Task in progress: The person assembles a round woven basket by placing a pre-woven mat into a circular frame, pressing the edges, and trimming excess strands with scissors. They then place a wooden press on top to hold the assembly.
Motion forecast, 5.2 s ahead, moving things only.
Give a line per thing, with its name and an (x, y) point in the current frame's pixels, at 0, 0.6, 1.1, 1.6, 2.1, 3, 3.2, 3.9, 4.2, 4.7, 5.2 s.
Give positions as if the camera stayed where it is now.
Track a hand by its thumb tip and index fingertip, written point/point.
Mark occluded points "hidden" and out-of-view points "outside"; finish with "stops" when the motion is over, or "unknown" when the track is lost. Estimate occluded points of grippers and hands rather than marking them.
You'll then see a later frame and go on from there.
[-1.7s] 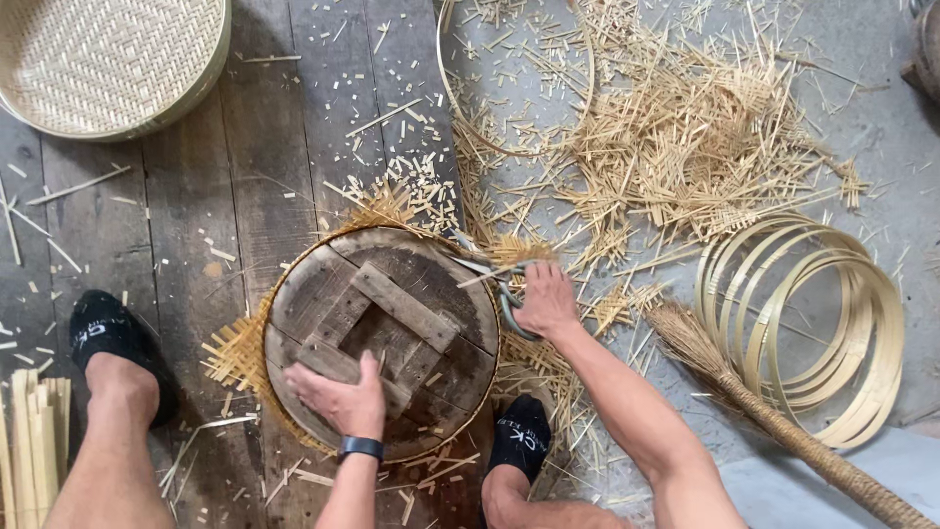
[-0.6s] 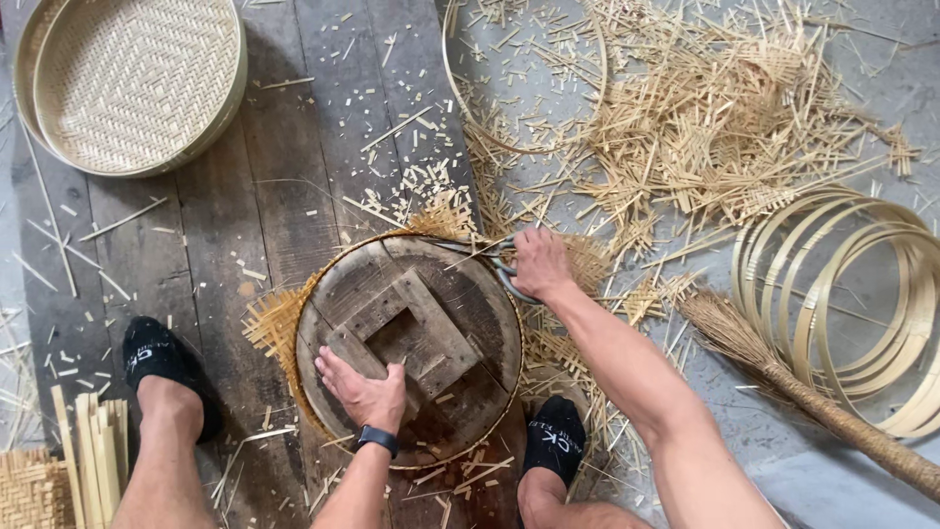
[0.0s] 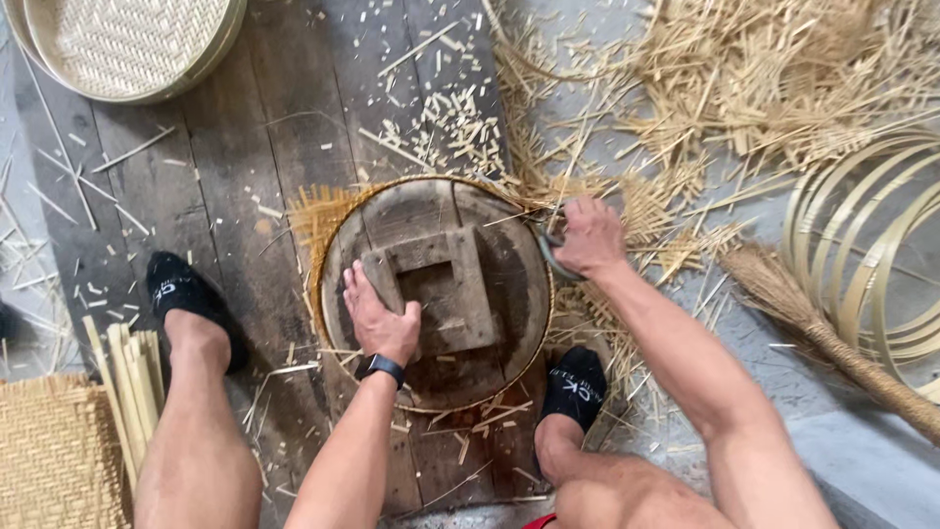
large metal scissors: (543, 229) (517, 209) (491, 188) (561, 226) (557, 245) (541, 212) (577, 255) (584, 275) (579, 251) (555, 210) (526, 186)
round wooden press: (435, 291) (435, 292) (436, 290) (429, 289) (421, 286) (424, 275) stops
round bamboo frame with woven mat: (430, 292) (431, 293) (434, 292) (427, 286) (421, 284) (424, 275) stops
left hand: (411, 303)/(352, 263) (407, 306)/(351, 266) (409, 308)/(351, 265) (406, 295)/(335, 279) (404, 322)/(339, 304) (410, 308)/(348, 278) (407, 298)/(360, 253) stops
right hand: (547, 233)/(570, 216) (550, 210)/(562, 201) (528, 196)/(533, 184) (566, 241)/(593, 222) (574, 250)/(588, 250) (564, 225)/(572, 218) (582, 266)/(600, 260) (584, 289)/(604, 290) (581, 267)/(600, 249) (562, 222)/(588, 195) (542, 201)/(563, 175)

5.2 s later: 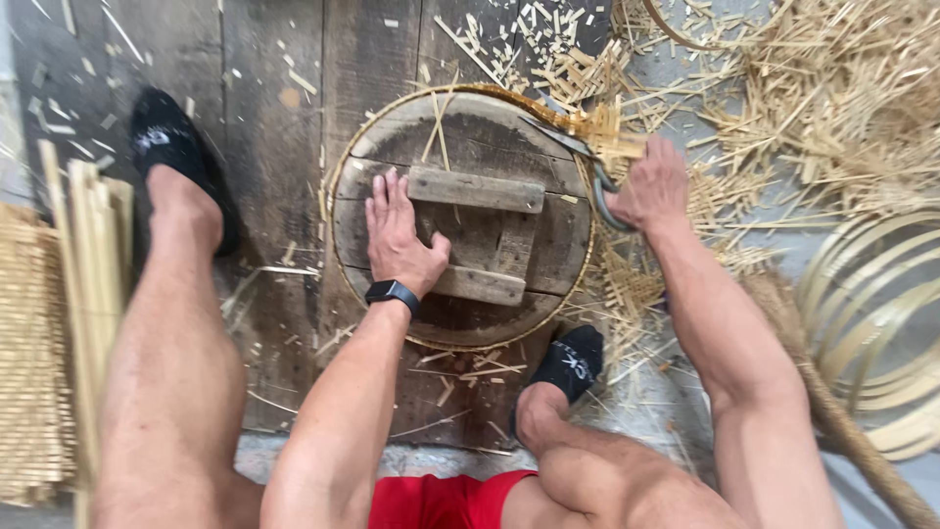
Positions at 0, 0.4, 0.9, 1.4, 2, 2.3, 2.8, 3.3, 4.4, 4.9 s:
large metal scissors: (587, 156) (606, 204) (584, 178) (561, 149) (663, 348) (765, 219) (624, 259) (675, 216) stops
round wooden press: (463, 217) (457, 233) (463, 242) stops
round bamboo frame with woven mat: (463, 217) (457, 233) (463, 243) (463, 243) (463, 243) (463, 243) (463, 243) (463, 243) (441, 245) (445, 242)
left hand: (432, 239)/(399, 177) (422, 240)/(417, 168) unknown
right hand: (597, 176)/(630, 156) (613, 213)/(633, 209) (587, 186)/(619, 194) (587, 166)/(598, 159) (653, 364)/(663, 359) (726, 231)/(740, 237) (587, 258)/(596, 261) (616, 247)/(644, 238) (565, 292)/(567, 298) (651, 318)/(639, 310)

